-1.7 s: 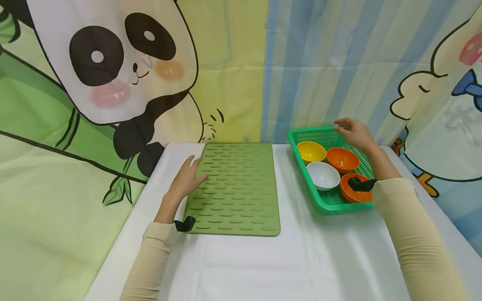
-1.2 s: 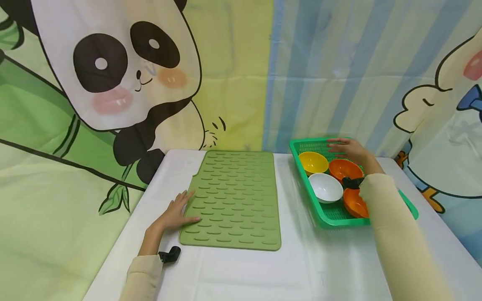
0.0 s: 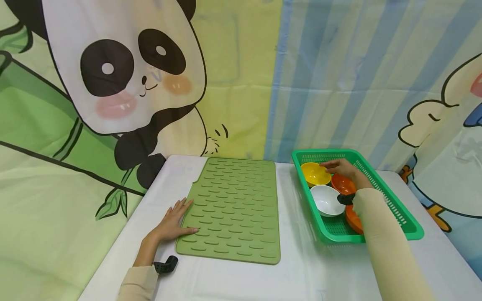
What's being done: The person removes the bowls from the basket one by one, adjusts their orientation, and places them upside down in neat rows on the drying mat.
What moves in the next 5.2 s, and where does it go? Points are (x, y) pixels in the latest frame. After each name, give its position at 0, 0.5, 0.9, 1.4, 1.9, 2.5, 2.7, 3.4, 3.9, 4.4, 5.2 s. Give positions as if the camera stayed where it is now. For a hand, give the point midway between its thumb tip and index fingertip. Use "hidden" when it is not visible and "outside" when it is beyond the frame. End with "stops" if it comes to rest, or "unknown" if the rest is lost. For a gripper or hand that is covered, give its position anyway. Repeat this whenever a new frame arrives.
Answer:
yellow bowl: (316, 174) (315, 174) (315, 173) (321, 166) (327, 152) (304, 177) (298, 185) (290, 188) (281, 197) (279, 202) (280, 197)
right hand: (323, 169) (323, 169) (323, 169) (333, 159) (340, 146) (316, 168) (309, 176) (301, 179) (290, 186) (287, 189) (287, 184)

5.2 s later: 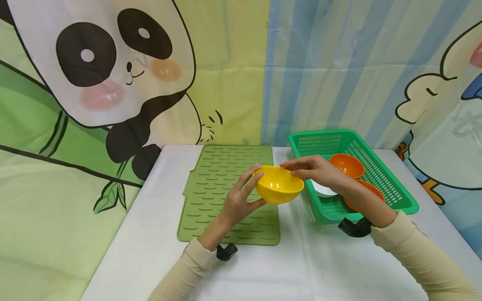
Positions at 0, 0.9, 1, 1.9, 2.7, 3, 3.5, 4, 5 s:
yellow bowl: (279, 185) (274, 190) (273, 195) (266, 200) (241, 184) (230, 166) (219, 159) (215, 160) (215, 164)
left hand: (265, 187) (258, 181) (258, 183) (255, 190) (229, 171) (216, 160) (208, 159) (205, 161) (207, 166)
right hand: (286, 170) (293, 155) (291, 158) (271, 198) (244, 183) (232, 167) (221, 159) (216, 161) (217, 164)

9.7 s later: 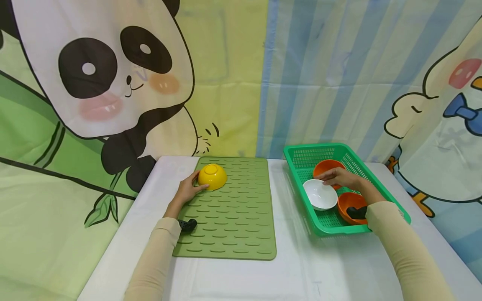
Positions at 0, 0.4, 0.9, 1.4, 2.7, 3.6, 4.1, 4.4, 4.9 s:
white bowl: (320, 195) (320, 191) (321, 178) (317, 166) (282, 176) (270, 183) stops
right hand: (319, 181) (320, 178) (326, 165) (323, 155) (284, 162) (271, 167) stops

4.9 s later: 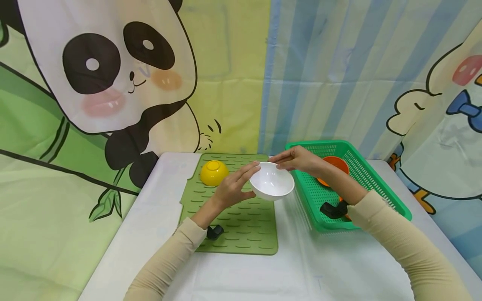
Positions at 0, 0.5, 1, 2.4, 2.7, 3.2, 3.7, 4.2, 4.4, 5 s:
white bowl: (272, 181) (267, 179) (263, 173) (258, 183) (257, 183) (251, 176) (247, 167) (246, 162) (246, 163) (248, 170)
left hand: (257, 183) (253, 178) (252, 176) (247, 180) (247, 179) (238, 170) (234, 161) (233, 155) (233, 156) (238, 165)
right hand: (271, 165) (276, 154) (278, 154) (266, 181) (264, 181) (256, 174) (251, 167) (248, 162) (248, 163) (250, 169)

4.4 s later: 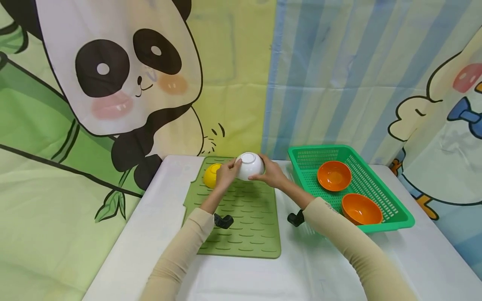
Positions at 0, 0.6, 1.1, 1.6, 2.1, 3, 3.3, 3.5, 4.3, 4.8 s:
white bowl: (249, 166) (251, 173) (251, 178) stops
left hand: (236, 158) (242, 168) (243, 173) stops
right hand: (252, 166) (253, 172) (254, 178) (254, 178) (255, 178) (255, 178) (255, 176) (258, 169) (336, 156) (341, 165)

